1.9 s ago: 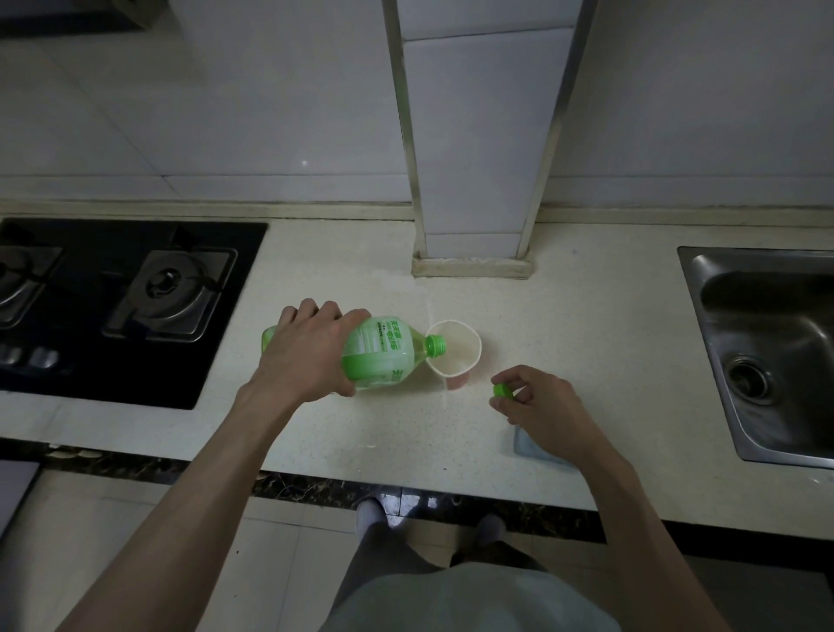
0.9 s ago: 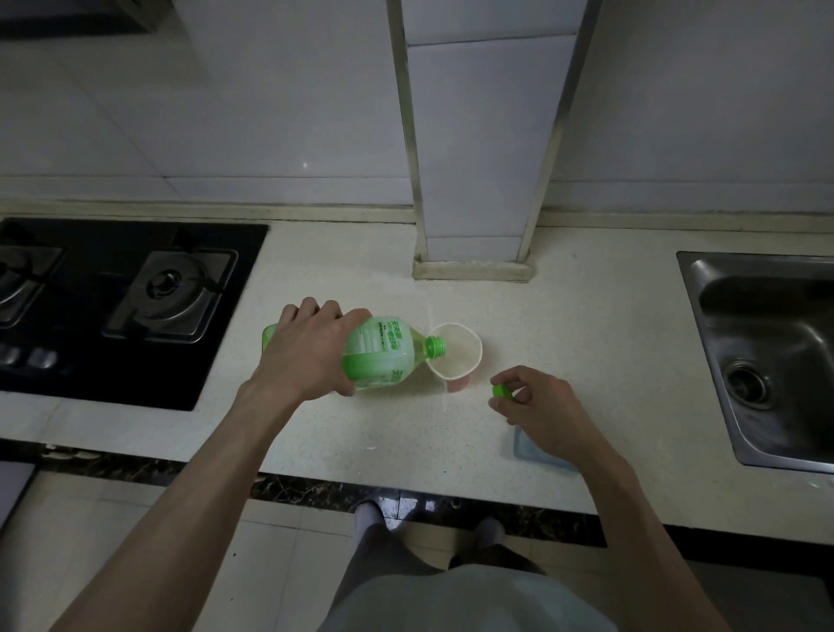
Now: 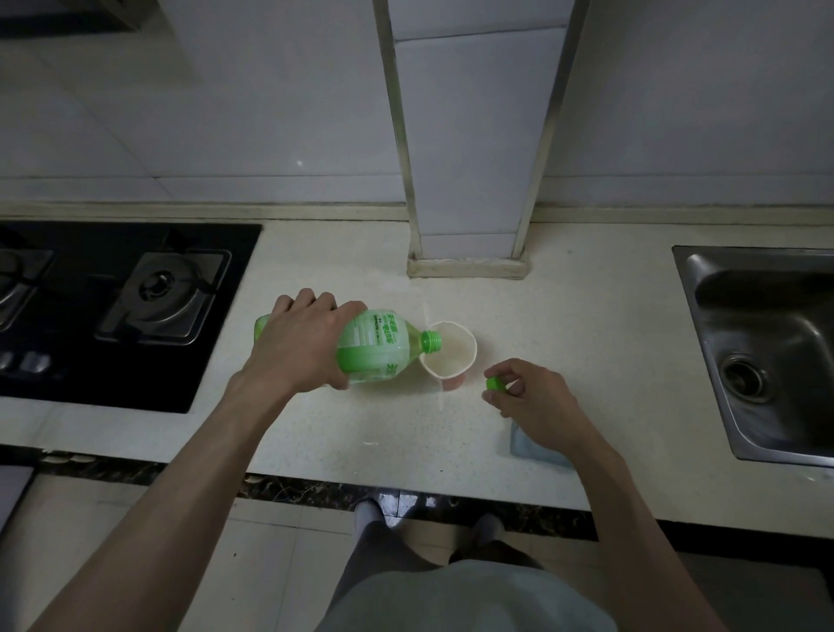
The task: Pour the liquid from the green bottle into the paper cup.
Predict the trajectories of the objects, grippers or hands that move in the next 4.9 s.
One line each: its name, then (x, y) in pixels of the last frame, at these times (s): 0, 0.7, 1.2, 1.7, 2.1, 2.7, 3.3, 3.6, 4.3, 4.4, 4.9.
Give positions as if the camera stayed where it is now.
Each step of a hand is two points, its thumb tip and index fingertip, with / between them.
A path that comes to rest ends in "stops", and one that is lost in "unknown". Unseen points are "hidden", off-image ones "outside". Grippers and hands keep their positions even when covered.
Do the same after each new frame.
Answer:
green plastic bottle: (345, 344) (345, 340) (346, 340) (349, 334) (348, 331) (349, 326) (347, 324) (347, 326) (353, 337) (361, 347) (382, 365)
green bottle cap: (495, 384) (490, 381) (493, 386) (493, 383) (494, 382) (493, 380) (492, 382) (493, 384) (493, 386) (495, 379) (466, 330)
left hand: (351, 377)/(365, 300) (349, 373)/(365, 295) (350, 373)/(368, 295) (351, 368)/(371, 289) (352, 364)/(372, 286) (350, 358)/(372, 279) (346, 356)/(372, 275) (346, 358)/(371, 277) (358, 374)/(364, 292) (364, 384)/(363, 302) (382, 408)/(377, 327)
right hand: (486, 389)/(487, 375) (482, 386)/(483, 371) (483, 391)/(484, 377) (484, 388)/(485, 375) (485, 386)/(486, 372) (483, 384)/(485, 370) (482, 386)/(483, 372) (484, 389)/(485, 374) (483, 390)/(487, 374) (484, 385)/(490, 369) (462, 340)/(462, 320)

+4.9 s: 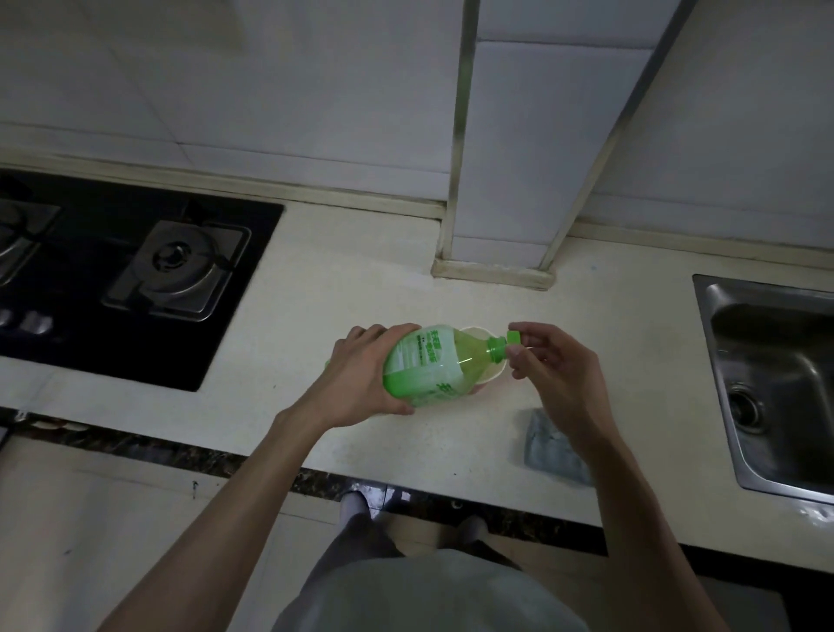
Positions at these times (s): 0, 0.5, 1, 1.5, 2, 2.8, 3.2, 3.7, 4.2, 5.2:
green plastic bottle: (420, 366) (374, 353) (349, 335) (369, 303) (390, 305) (379, 322) (364, 312) (347, 287) (339, 278) (326, 317)
green bottle cap: (513, 340) (458, 323) (424, 285) (451, 258) (470, 274) (457, 290) (441, 294) (421, 263) hidden hidden
left hand: (418, 409)/(417, 327) (368, 397)/(378, 308) (342, 377)/(365, 291) (359, 350)/(375, 256) (379, 354)/(391, 261) (368, 369)/(379, 276) (355, 361)/(362, 266) (342, 337)/(345, 245) (333, 332)/(334, 238) (326, 372)/(310, 280)
right hand: (509, 350)/(509, 329) (467, 341)/(450, 307) (413, 273)/(438, 290) (464, 228)/(457, 212) (471, 252)/(469, 261) (437, 292)/(465, 309) (426, 253)/(451, 319) (410, 220)/(442, 276) (412, 208)/(432, 262) (380, 240)/(407, 287)

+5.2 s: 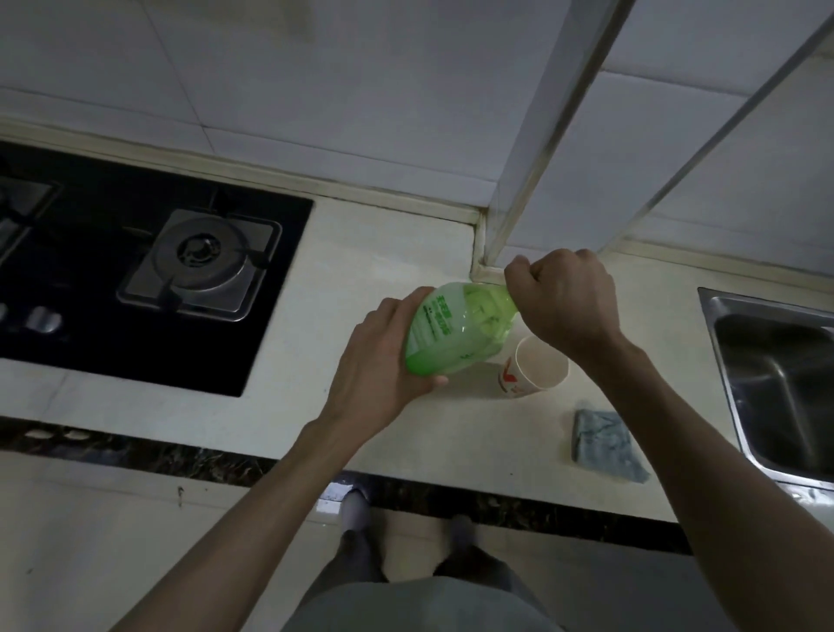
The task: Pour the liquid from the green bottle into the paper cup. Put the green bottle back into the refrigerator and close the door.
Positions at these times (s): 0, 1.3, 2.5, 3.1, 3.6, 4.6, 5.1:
green plastic bottle: (451, 330) outside hidden hidden hidden hidden hidden
left hand: (450, 383)/(435, 292) outside unknown
right hand: (522, 257)/(547, 305) outside unknown

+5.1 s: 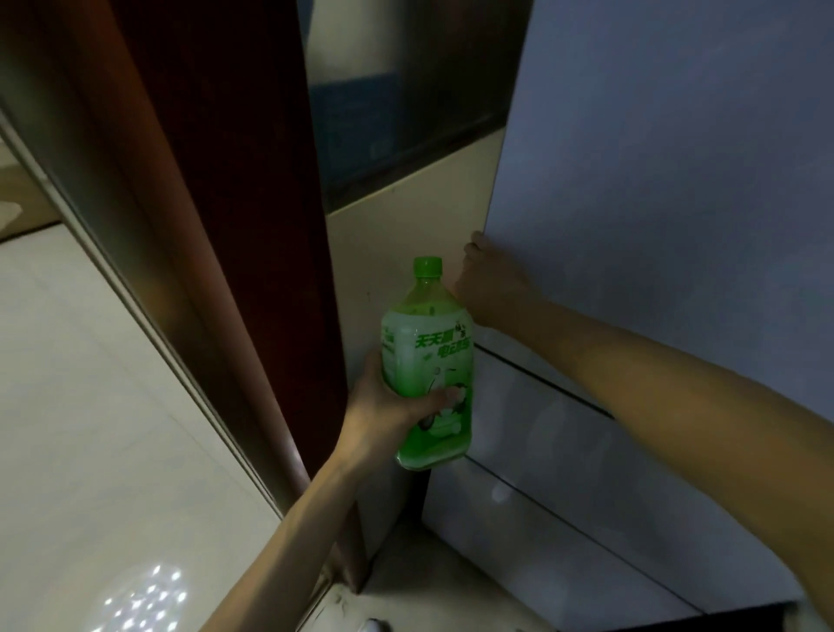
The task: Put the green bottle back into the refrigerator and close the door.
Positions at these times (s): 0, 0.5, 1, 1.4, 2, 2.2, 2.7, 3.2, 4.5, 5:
green plastic bottle: (429, 371) (396, 442) (306, 470) (300, 517) (461, 613) outside outside (734, 552) (811, 168) (817, 138)
green bottle cap: (427, 268) (379, 325) (282, 342) (312, 382) (530, 468) (591, 499) (792, 554) outside outside outside
upper refrigerator door: (678, 222) (614, 268) (627, 341) (735, 424) outside outside hidden outside outside outside
left hand: (459, 401)/(413, 354) (435, 486)/(376, 427) (328, 521)/(297, 449) (296, 602)/(297, 485) outside/(444, 578) outside/(490, 606) outside outside/(721, 516) (812, 205)/(799, 135) (832, 175)/(794, 115)
right hand: (454, 293)/(462, 287) (454, 297)/(456, 267) (425, 442)/(425, 428) (411, 621)/(427, 629) outside outside outside outside outside outside

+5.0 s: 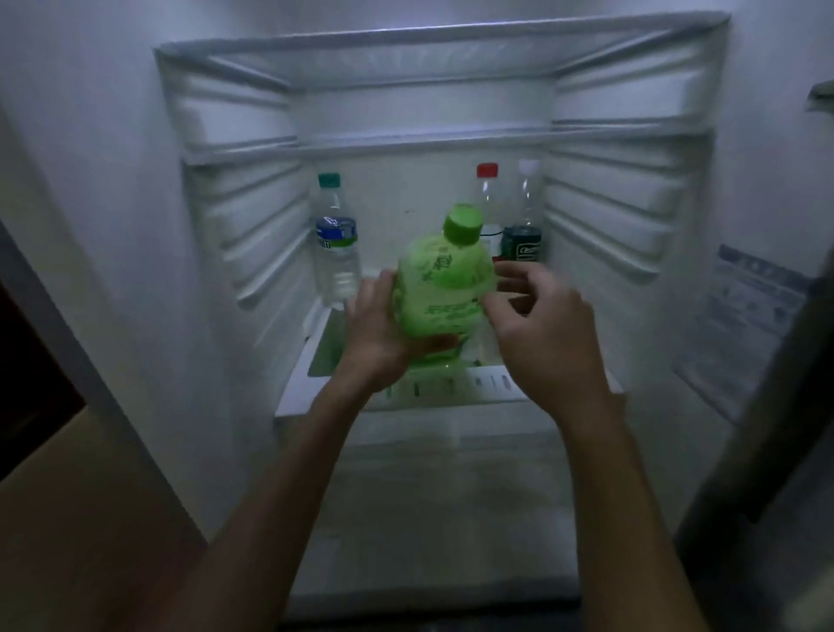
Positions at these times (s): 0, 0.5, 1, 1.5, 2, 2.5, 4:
green bottle cap: (463, 223) (453, 241) (432, 293) (432, 335) (441, 333) stops
left hand: (471, 336)/(416, 277) (450, 327)/(408, 266) (420, 321)/(402, 264) (396, 317)/(410, 272) (406, 317)/(427, 280) (425, 387)/(442, 351) unknown
right hand: (485, 287)/(493, 259) (465, 290)/(468, 266) (449, 315)/(455, 287) (476, 320)/(474, 305) (501, 364)/(490, 354) (503, 495)/(495, 488) unknown

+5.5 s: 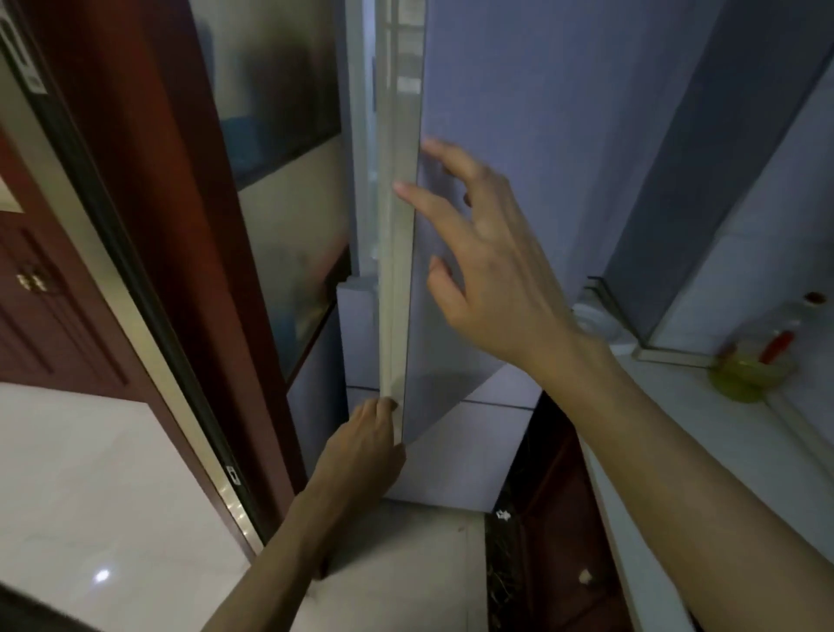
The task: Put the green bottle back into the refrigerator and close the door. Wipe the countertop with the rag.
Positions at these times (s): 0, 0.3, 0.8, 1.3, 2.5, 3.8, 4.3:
upper refrigerator door: (534, 169) (504, 172) (476, 157) (487, 140) (538, 206) hidden hidden
left hand: (404, 431)/(396, 393) (358, 375)/(346, 334) (369, 313)/(358, 273) (411, 278)/(402, 245) (593, 438)/(594, 433) unknown
right hand: (444, 251)/(416, 181) (391, 210)/(374, 159) (436, 201)/(421, 161) (457, 195)/(442, 164) (681, 500)/(685, 482) unknown

